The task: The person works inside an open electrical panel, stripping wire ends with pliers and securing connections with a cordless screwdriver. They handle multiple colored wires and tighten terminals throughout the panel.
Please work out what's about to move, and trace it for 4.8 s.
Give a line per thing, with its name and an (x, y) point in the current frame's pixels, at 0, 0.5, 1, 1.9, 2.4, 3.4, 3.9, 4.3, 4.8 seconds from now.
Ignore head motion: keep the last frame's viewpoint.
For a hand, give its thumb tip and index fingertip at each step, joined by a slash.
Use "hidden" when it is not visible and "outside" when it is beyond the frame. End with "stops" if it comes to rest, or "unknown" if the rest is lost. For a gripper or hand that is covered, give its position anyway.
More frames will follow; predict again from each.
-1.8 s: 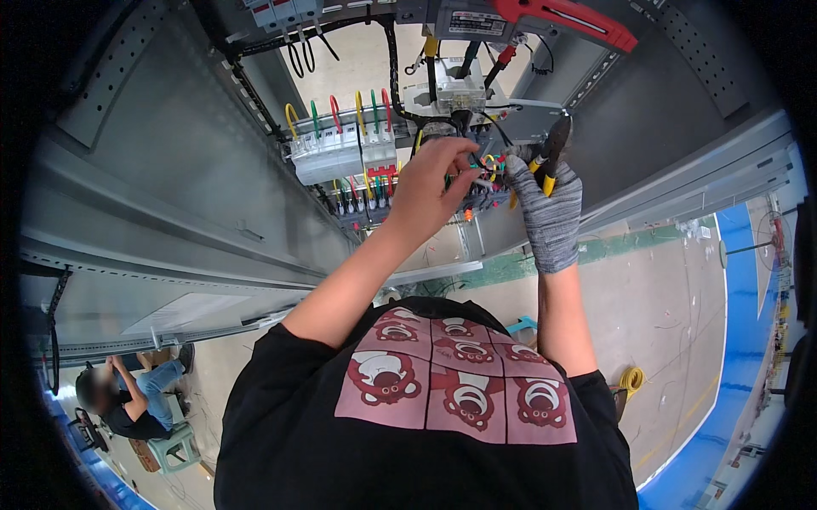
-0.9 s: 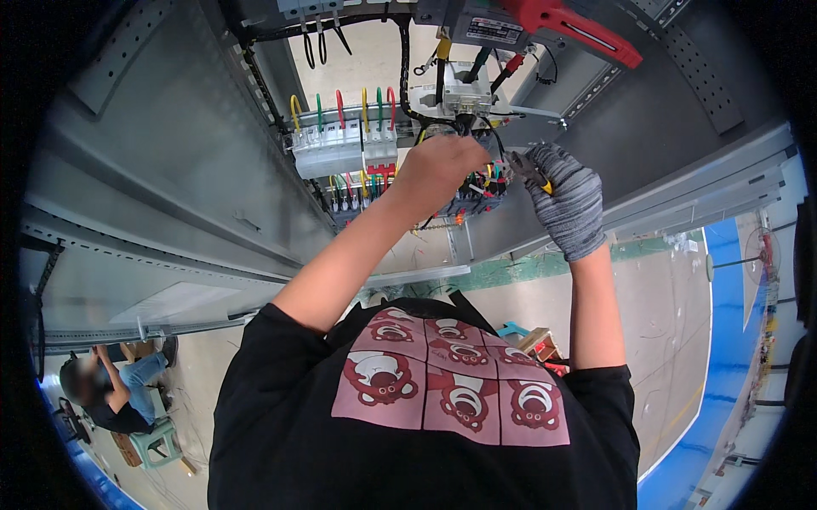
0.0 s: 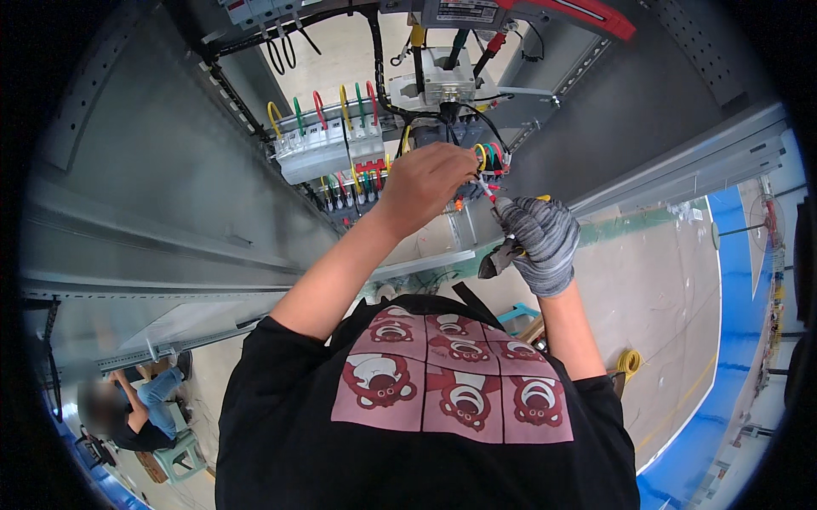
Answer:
yellow-handled pliers: (511, 246) (519, 241) (547, 209) (522, 199) (554, 210) (544, 212) (552, 184) (531, 182) (525, 172)
black wire with red ring terminal: (485, 189) (485, 187) (468, 194) (437, 189) (445, 194) (494, 149) (502, 171) (487, 171) (479, 165)
left hand: (469, 175)/(472, 166) (456, 179)/(460, 170) (454, 184)/(458, 177) (453, 179)/(460, 172) (449, 183)/(459, 171) (494, 159)/(490, 151) (518, 178)/(520, 169) (507, 177)/(502, 165) (508, 169)/(493, 165)
right hand: (509, 222)/(499, 206) (506, 223)/(503, 202) (512, 203)/(519, 196) (494, 191)/(501, 194) (508, 200)/(515, 194) (525, 204)/(527, 201) (559, 194)/(554, 147) (537, 193)/(535, 143) (519, 178)/(526, 149)

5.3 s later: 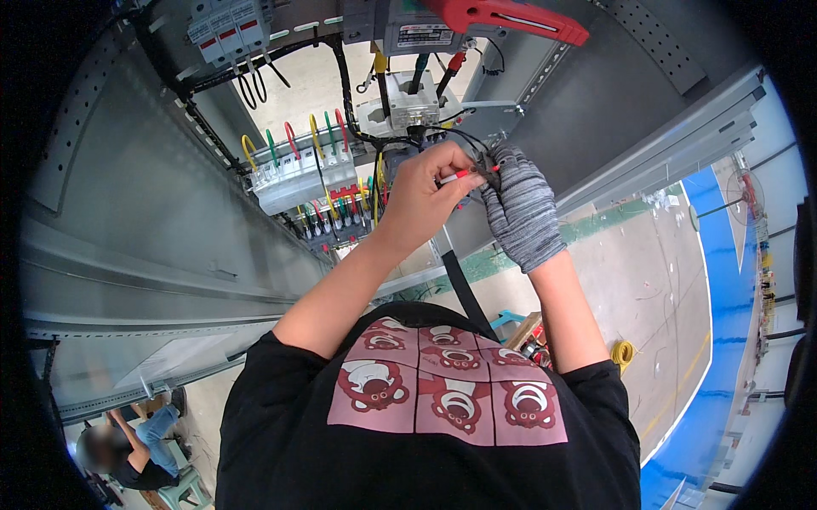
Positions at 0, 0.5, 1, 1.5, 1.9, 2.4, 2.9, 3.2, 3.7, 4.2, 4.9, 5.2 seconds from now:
yellow-handled pliers: (492, 177) (496, 171) (502, 185) (528, 207) (528, 204) (503, 163) (484, 151) (477, 132) (439, 91) (417, 107) (404, 94) (411, 93)
black wire with red ring terminal: (451, 177) (451, 179) (455, 190) (454, 205) (454, 210) (442, 204) (437, 203) hidden hidden hidden hidden hidden
black wire with red ring terminal: (476, 202) (476, 202) (476, 202) (473, 196) (473, 189) (465, 177) hidden hidden hidden hidden hidden hidden
left hand: (477, 181)/(465, 180) (481, 181)/(472, 172) (472, 191)/(468, 185) (457, 208)/(466, 195) (448, 204)/(465, 187) (442, 189)/(450, 182) (443, 179)/(441, 172) (419, 190)/(423, 171) (429, 189)/(433, 180) (427, 171)/(425, 148) (412, 198)/(419, 184) (428, 189)/(425, 179)
right hand: (484, 185)/(491, 154) (492, 182)/(495, 153) (506, 189)/(507, 160) (493, 198)/(489, 218) (493, 198)/(491, 210) (487, 173)/(498, 168) (486, 157)/(475, 137) (482, 133)/(460, 111) (454, 101)/(423, 73) (430, 118)/(417, 94) (409, 122)/(407, 101) (412, 124)/(416, 109)

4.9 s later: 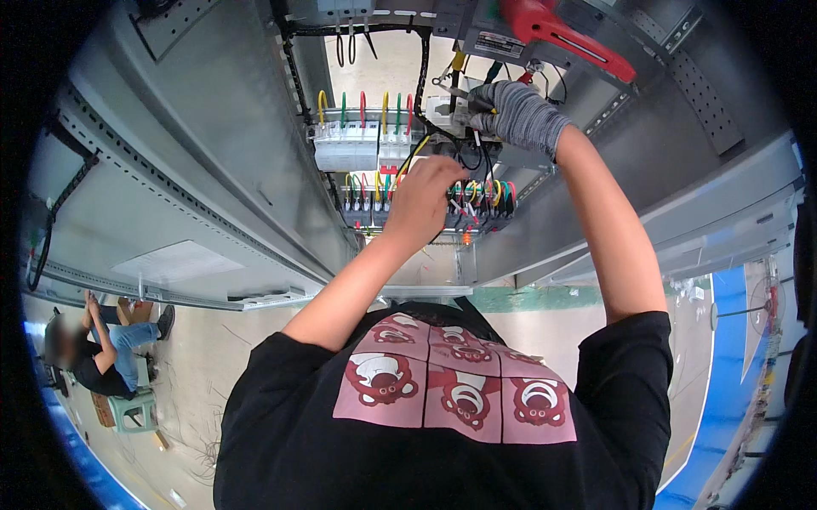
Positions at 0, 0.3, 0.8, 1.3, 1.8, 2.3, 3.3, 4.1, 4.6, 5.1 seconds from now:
yellow-handled pliers: (471, 98) (478, 100) (483, 99) (475, 102) (472, 93) (479, 95) (551, 129) (477, 281) (470, 197) (457, 199)
left hand: (453, 192)/(462, 180) (469, 186)/(470, 177) (475, 144)/(465, 140) (487, 152)/(481, 147) (474, 158)/(478, 163) (467, 153)/(464, 147) (415, 160)/(414, 152) (393, 204)/(403, 182) (404, 200)/(414, 189) (393, 199)/(400, 184)
right hand: (470, 123)/(473, 107) (471, 126)/(479, 115) (466, 126)/(476, 128) (470, 120)/(476, 107) (468, 111)/(477, 94) (464, 113)/(475, 104) (526, 131)/(530, 113) (460, 304)/(457, 287) (429, 216)/(443, 203) (415, 218)/(433, 202)

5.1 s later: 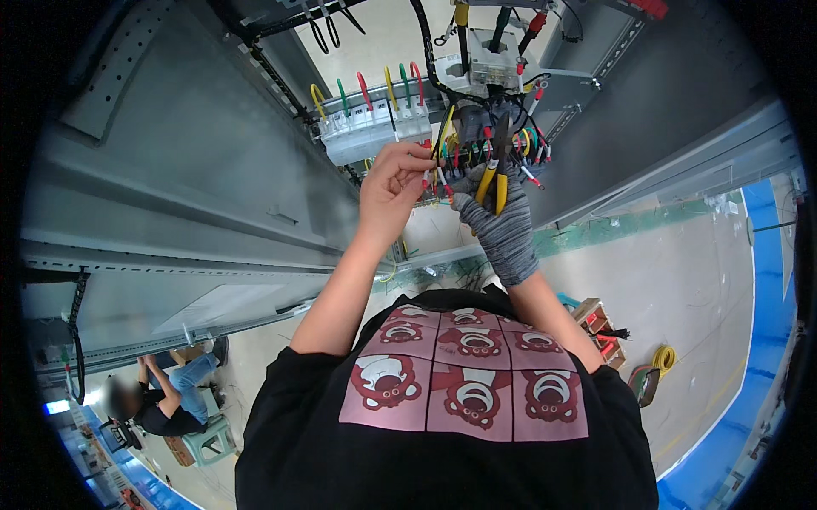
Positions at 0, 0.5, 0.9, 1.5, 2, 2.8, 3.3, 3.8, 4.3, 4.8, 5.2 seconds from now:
yellow-handled pliers: (497, 166) (496, 163) (534, 146) (499, 164) (504, 159) (496, 162) (512, 195) (501, 211) (514, 191) (529, 183) (532, 175)
black wire with red ring terminal: (442, 177) (418, 176) (467, 168) (477, 153) (479, 150) (472, 153) (463, 173) (463, 173) (476, 175) (491, 172) (491, 171)
yellow wire with red terminal: (446, 131) (446, 131) hidden hidden hidden hidden (449, 142) (455, 140) (468, 147) (474, 140) (474, 141)
left hand: (427, 179)/(431, 163) (425, 179)/(422, 164) (463, 169)/(466, 162) (479, 154)/(473, 149) (481, 152)/(476, 147) (467, 150)/(466, 137) (444, 174)/(444, 166) (461, 181)/(468, 166) (493, 176)/(487, 167) (511, 168)/(507, 163) (512, 161)/(509, 160)
right hand: (456, 196)/(471, 174) (455, 196)/(468, 176) (504, 163)/(505, 154) (484, 184)/(494, 159) (482, 172)/(484, 158) (480, 174)/(488, 158) (489, 203)/(497, 180) (483, 221)/(490, 203) (488, 206)/(496, 182) (506, 192)/(514, 170) (509, 185)/(520, 167)

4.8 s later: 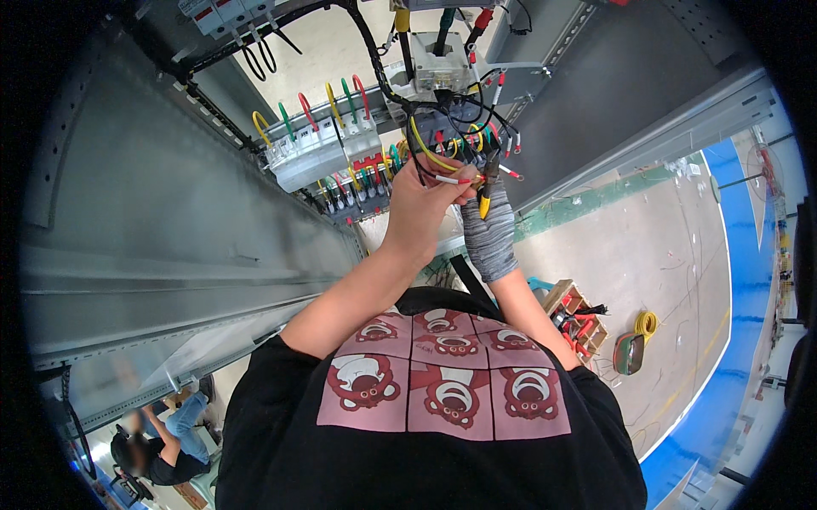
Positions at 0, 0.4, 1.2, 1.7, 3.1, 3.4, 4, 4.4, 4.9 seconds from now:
yellow-handled pliers: (486, 185) (489, 176) (479, 180) (467, 176) (570, 373) (577, 355) stops
black cordless screwdriver: hidden hidden hidden hidden (536, 324) (536, 324) (540, 324) (542, 322) (548, 309)
black wire with red ring terminal: (447, 180) (446, 178) (435, 178) (425, 174) hidden hidden hidden hidden hidden
yellow wire with red terminal: (425, 149) (425, 151) (424, 147) (421, 147) hidden hidden hidden (398, 150) (398, 150)
left hand: (466, 174)/(462, 169) (467, 167)/(463, 166) (461, 174)/(456, 163) (451, 171)/(445, 159) (482, 327)/(479, 322) (469, 351)/(465, 347) (488, 350)/(490, 345) (485, 351)/(483, 345) (659, 414)/(669, 388)
right hand: (464, 196)/(469, 173) (467, 189)/(475, 168) (478, 187)/(488, 161) (460, 192)/(471, 166) (560, 375)/(568, 378) (567, 363)/(575, 365) (549, 327)/(552, 323) (537, 323)/(551, 322) (559, 319)/(568, 310)

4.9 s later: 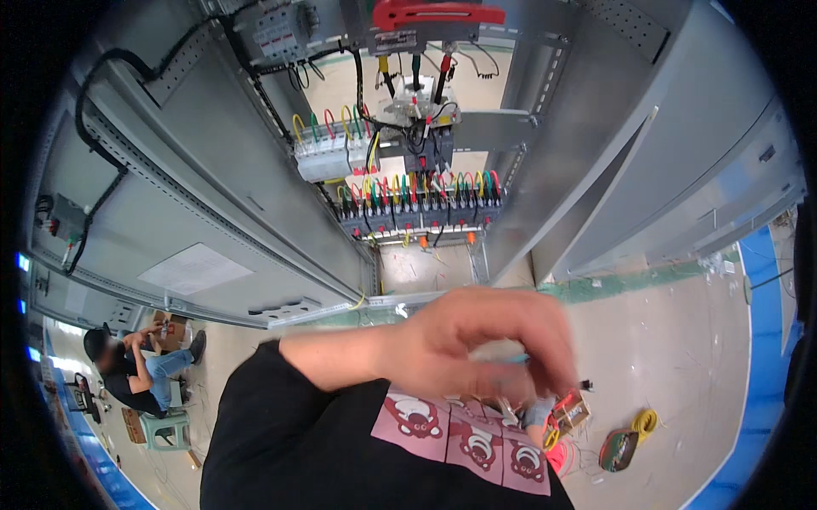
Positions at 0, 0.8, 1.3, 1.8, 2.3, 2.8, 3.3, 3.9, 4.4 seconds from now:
black cordless screwdriver: (525, 368) (510, 259) (524, 226) (519, 224) (516, 215) (498, 208) (486, 194) (480, 187) (471, 170)
black wire pair with red terminals: hidden hidden hidden hidden (440, 190) (445, 164) (443, 160) (444, 158) (441, 151)
small metal screw: hidden hidden (478, 218) (484, 215) (473, 203) (463, 193) (455, 184) (451, 177) (448, 169)
left hand: (511, 403)/(545, 382) (259, 349)/(262, 350) (467, 224)/(470, 212) (471, 217)/(478, 212) (433, 190)/(435, 181) (445, 169)/(448, 165) (440, 165)/(441, 164) (440, 163)/(440, 162) (440, 155)/(442, 153)
right hand: (534, 380)/(548, 375) (468, 250)/(485, 244) (480, 227)/(488, 208) (482, 222)/(487, 212) (484, 208)/(486, 204) (471, 201)/(473, 198) (459, 190)/(463, 185) (455, 184)/(464, 176) (452, 171)/(462, 165)

